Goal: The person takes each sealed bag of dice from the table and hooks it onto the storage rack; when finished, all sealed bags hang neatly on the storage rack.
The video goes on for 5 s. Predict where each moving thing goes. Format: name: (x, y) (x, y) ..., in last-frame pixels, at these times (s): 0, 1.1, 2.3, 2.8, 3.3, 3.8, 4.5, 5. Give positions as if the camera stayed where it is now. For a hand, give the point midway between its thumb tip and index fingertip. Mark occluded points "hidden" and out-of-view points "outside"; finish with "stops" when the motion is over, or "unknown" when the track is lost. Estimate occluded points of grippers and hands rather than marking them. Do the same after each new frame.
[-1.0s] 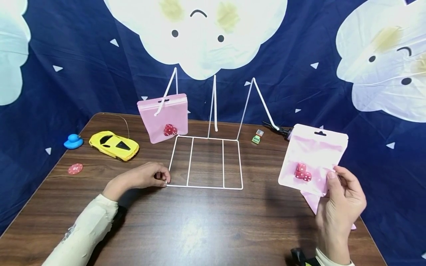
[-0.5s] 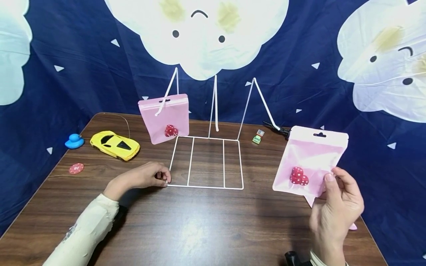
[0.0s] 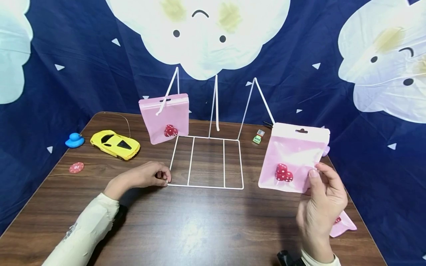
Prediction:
pink sealed bag of red dice: (294, 158) (245, 156) (218, 155) (217, 154) (215, 137) stops
right hand: (308, 166) (263, 161) (238, 159) (234, 159) (245, 154) (243, 156) (243, 156) (250, 159)

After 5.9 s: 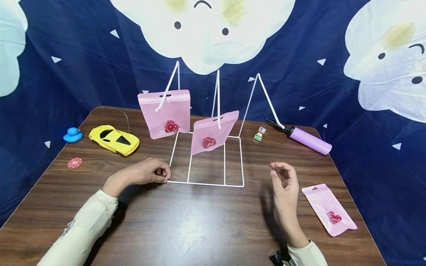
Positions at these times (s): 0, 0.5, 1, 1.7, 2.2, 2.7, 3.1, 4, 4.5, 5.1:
right hand: (269, 168) (281, 169) (293, 171) (300, 176) (307, 178) (317, 182) (325, 186) (337, 196) (338, 201) (333, 201)

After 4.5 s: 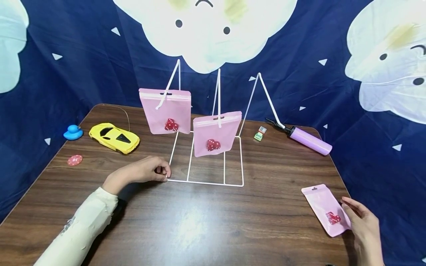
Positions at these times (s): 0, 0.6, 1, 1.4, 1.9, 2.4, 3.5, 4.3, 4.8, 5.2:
pink sealed bag of red dice: (328, 209) (328, 209) (328, 212) (326, 214) (326, 215) (327, 215) (331, 192) (333, 182) hidden hidden
right hand: (338, 201) (333, 202) (333, 203) (331, 205) (332, 206) (332, 205) (338, 183) (340, 176) (337, 172) (334, 170)

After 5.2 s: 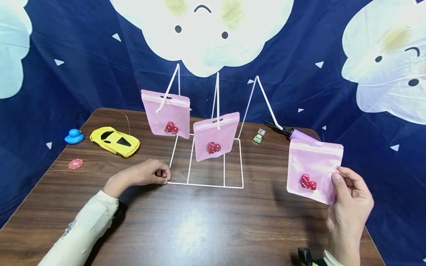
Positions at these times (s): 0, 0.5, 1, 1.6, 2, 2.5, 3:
pink sealed bag of red dice: (314, 171) (314, 166) (306, 166) (290, 162) (282, 160) (277, 157) hidden
right hand: (332, 170) (332, 167) (325, 167) (309, 161) (299, 159) (295, 157) unknown

